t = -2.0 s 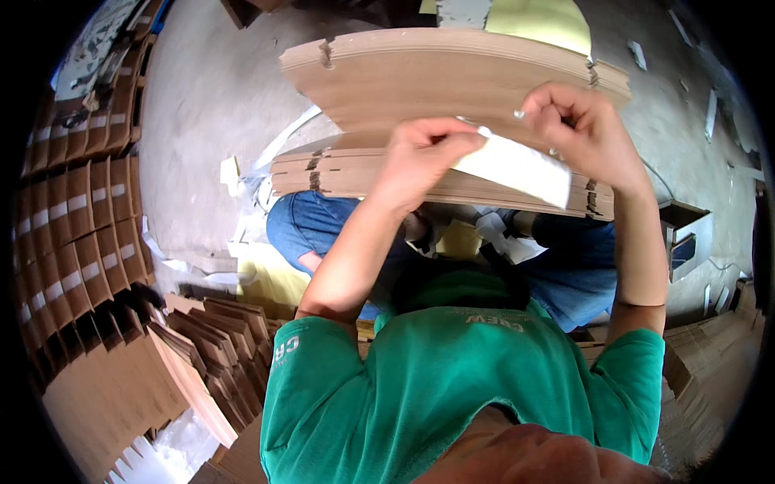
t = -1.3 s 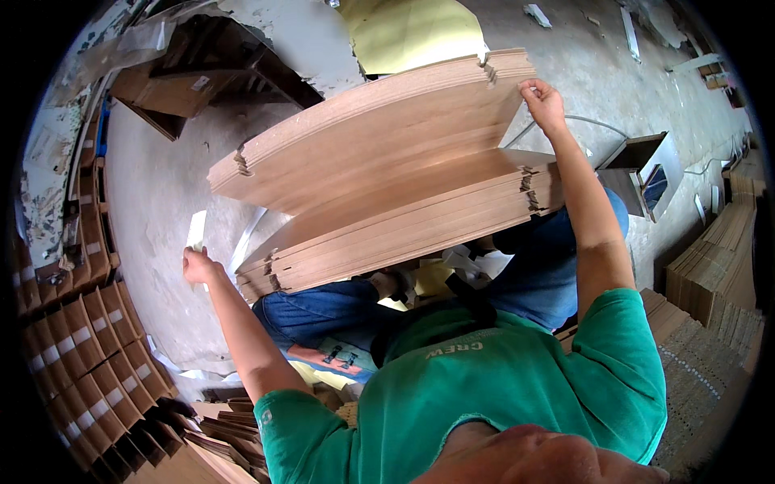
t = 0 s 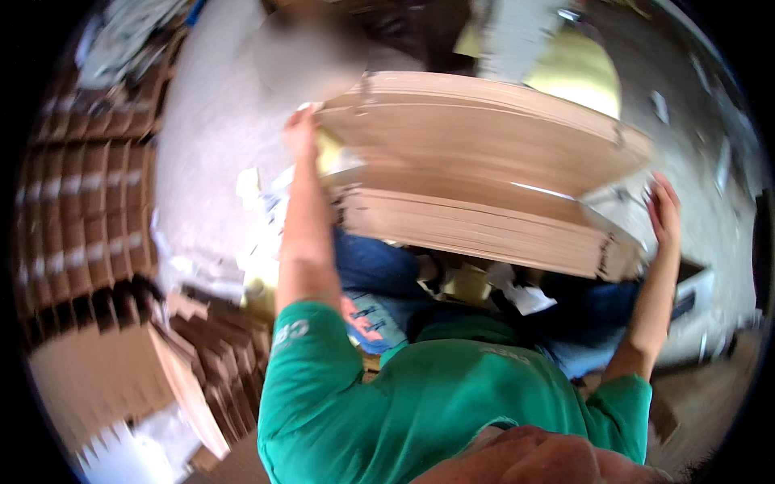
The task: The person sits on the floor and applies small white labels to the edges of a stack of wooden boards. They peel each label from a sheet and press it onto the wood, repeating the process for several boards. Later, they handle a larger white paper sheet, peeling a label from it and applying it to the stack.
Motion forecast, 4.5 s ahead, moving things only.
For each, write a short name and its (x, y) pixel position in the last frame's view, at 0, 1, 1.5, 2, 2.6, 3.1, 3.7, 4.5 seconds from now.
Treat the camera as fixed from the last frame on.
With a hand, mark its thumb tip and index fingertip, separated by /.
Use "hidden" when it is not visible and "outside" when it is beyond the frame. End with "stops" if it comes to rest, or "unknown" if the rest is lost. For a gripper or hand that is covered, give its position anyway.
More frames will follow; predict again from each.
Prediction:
white label sheet with yellow backing: (325, 148) (317, 137) (319, 129) (317, 134) (294, 153) (320, 137) (303, 104) (319, 139)
stack of notched wooden boards: (478, 131) (494, 134) (490, 134) (492, 131) stops
left hand: (308, 104)/(302, 110) (309, 107)/(306, 113) (315, 105)/(304, 107) (312, 107)/(301, 108) (293, 125)/(280, 121) (315, 101)/(309, 110) (311, 100)/(295, 110) (314, 107)/(304, 113)
right hand: (656, 185)/(653, 175) (646, 168)/(647, 173) (626, 168)/(633, 161) (630, 173)/(643, 158) (635, 164)/(639, 152) (638, 165)/(648, 171) (630, 159)/(638, 152) (633, 160)/(650, 154)

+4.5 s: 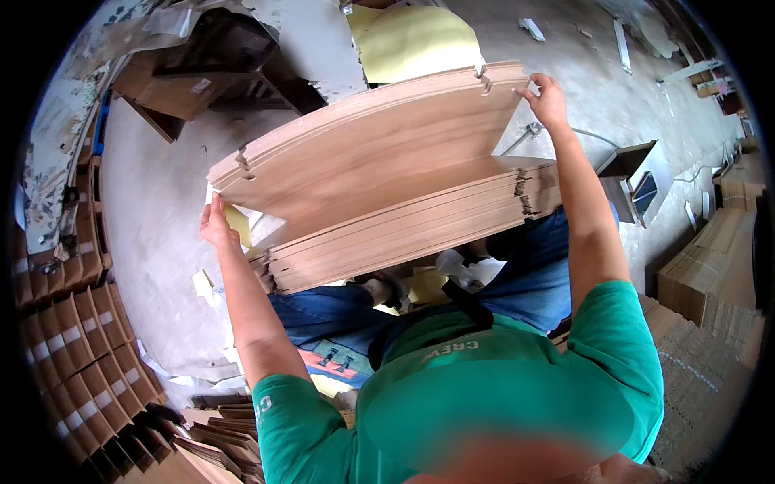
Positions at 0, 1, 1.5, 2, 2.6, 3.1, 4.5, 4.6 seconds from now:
white label sheet with yellow backing: (234, 220) (338, 199) (380, 211) (373, 231) (379, 222) (190, 203) (220, 206) (221, 209)
stack of notched wooden boards: (373, 138) (346, 154) (346, 154) (346, 154) (346, 154) (373, 135) stops
left hand: (217, 195)/(212, 204) (318, 247)/(289, 227) (371, 228)/(359, 202) (376, 231)/(369, 205) (371, 221)/(371, 197) (194, 217)/(192, 204) (213, 189)/(218, 201) (213, 190)/(218, 200)
right hand: (519, 91)/(533, 76) (391, 142)/(365, 151) (418, 151)/(414, 147) (402, 217)/(381, 210) (405, 216)/(388, 208) (499, 98)/(496, 99) (521, 90)/(534, 91) (525, 89)/(536, 92)

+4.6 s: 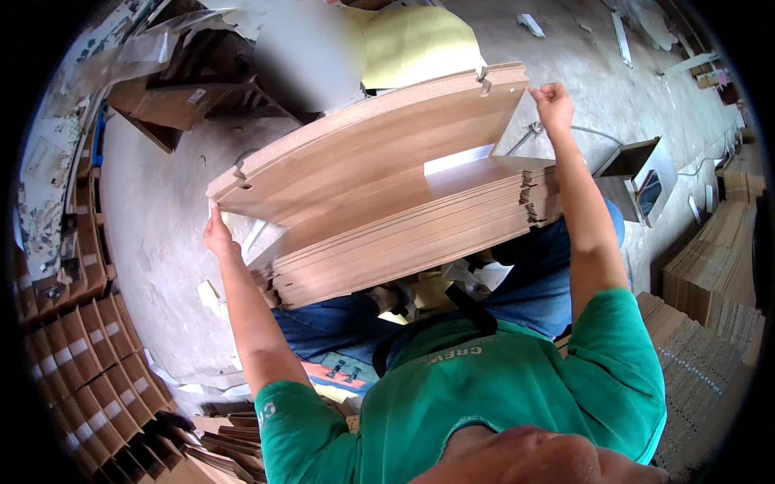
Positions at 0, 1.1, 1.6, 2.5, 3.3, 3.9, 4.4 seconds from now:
white label sheet with yellow backing: (224, 219) (230, 217) (215, 200) (235, 249) (234, 246) (233, 241) (225, 256)
left hand: (216, 201)/(221, 211) (223, 210)/(222, 212) (214, 195)/(216, 205) (192, 206)/(203, 212) (210, 188)/(218, 202) (215, 193)/(217, 205) (211, 199)/(219, 214)
right hand: (532, 89)/(543, 92) (536, 85)/(545, 89) (537, 85)/(540, 80) (545, 102)/(538, 89) (521, 103)/(525, 90) (516, 83)/(521, 71) (511, 88)/(527, 73)

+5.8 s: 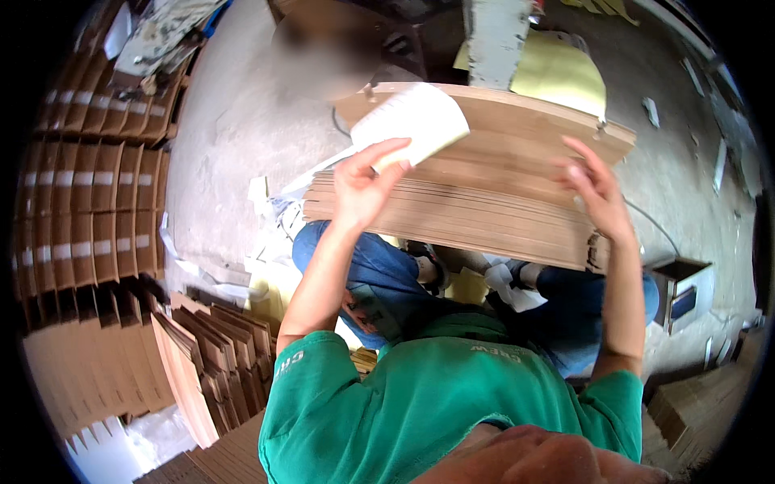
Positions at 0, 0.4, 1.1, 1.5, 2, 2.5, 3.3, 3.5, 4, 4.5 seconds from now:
white label sheet with yellow backing: (412, 126) (477, 178) (483, 176) (481, 173) (483, 176) (334, 127) (333, 136) (320, 135) (313, 142) (322, 141)
left hand: (406, 164)/(404, 139) (468, 197)/(471, 165) (479, 182)/(480, 165) (474, 178)/(474, 161) (474, 178)/(474, 161) (332, 127)/(335, 116) (322, 96)/(319, 109) (320, 103)/(315, 108) (316, 100)/(314, 111) (320, 107)/(313, 107)
right hand: (574, 172)/(567, 150) (520, 184)/(516, 164) (526, 189)/(520, 173) (526, 180)/(523, 175) (522, 182)/(520, 162) (594, 152)/(593, 147) (627, 157)/(633, 157) (627, 158)/(633, 151) (616, 145)/(627, 137) (630, 151)/(639, 151)

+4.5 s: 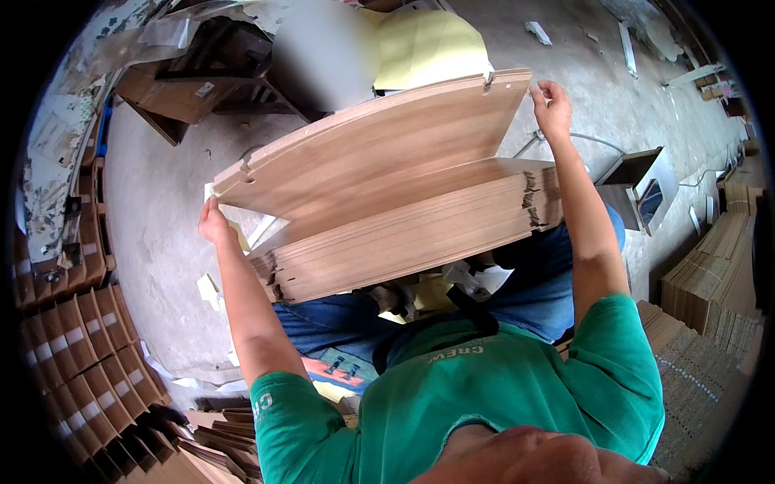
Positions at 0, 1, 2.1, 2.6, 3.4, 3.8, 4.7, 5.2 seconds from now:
white label sheet with yellow backing: (232, 227) (413, 221) (415, 209) (416, 221) (416, 225) (408, 245) (386, 183) (184, 241)
left hand: (215, 198)/(210, 200) (414, 256)/(363, 188) (395, 236)/(386, 206) (399, 223)/(397, 207) (380, 227)/(380, 209) (404, 231)/(398, 198) (353, 212)/(341, 182) (174, 260)/(165, 248)
right hand: (529, 88)/(538, 84) (442, 218)/(426, 183) (437, 211)/(434, 198) (431, 208)/(430, 198) (457, 185)/(456, 171) (422, 229)/(405, 221) (492, 114)/(479, 112) (512, 89)/(511, 89)

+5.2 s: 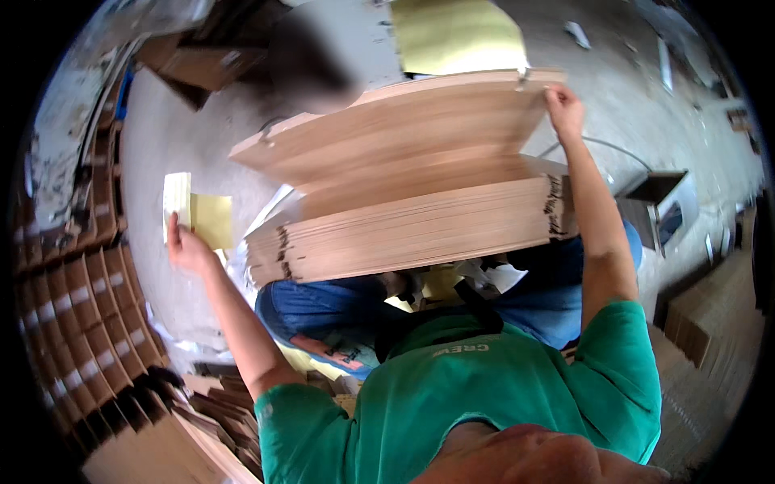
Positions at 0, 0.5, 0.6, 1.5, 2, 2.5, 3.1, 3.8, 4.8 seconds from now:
white label sheet with yellow backing: (194, 211) (243, 165) (253, 176) (239, 173) (234, 190) (241, 177) (233, 192) (240, 196) (245, 193)
stack of notched wooden boards: (402, 123) (386, 137) (395, 133) (401, 128) (405, 119) stops
left hand: (182, 229)/(175, 217) (227, 152)/(234, 163) (230, 153)/(233, 165) (227, 163)/(226, 163) (229, 182)/(222, 177) (231, 156)/(232, 165) (231, 171)/(227, 172) (226, 172)/(224, 171) (231, 167)/(231, 171)
right hand: (546, 89)/(545, 88) (576, 92)/(579, 99) (573, 94)/(574, 99) (570, 104)/(568, 102) (577, 90)/(577, 82) (552, 86)/(566, 85) (557, 88)/(564, 82) (580, 85)/(584, 83) (567, 91)/(573, 84)

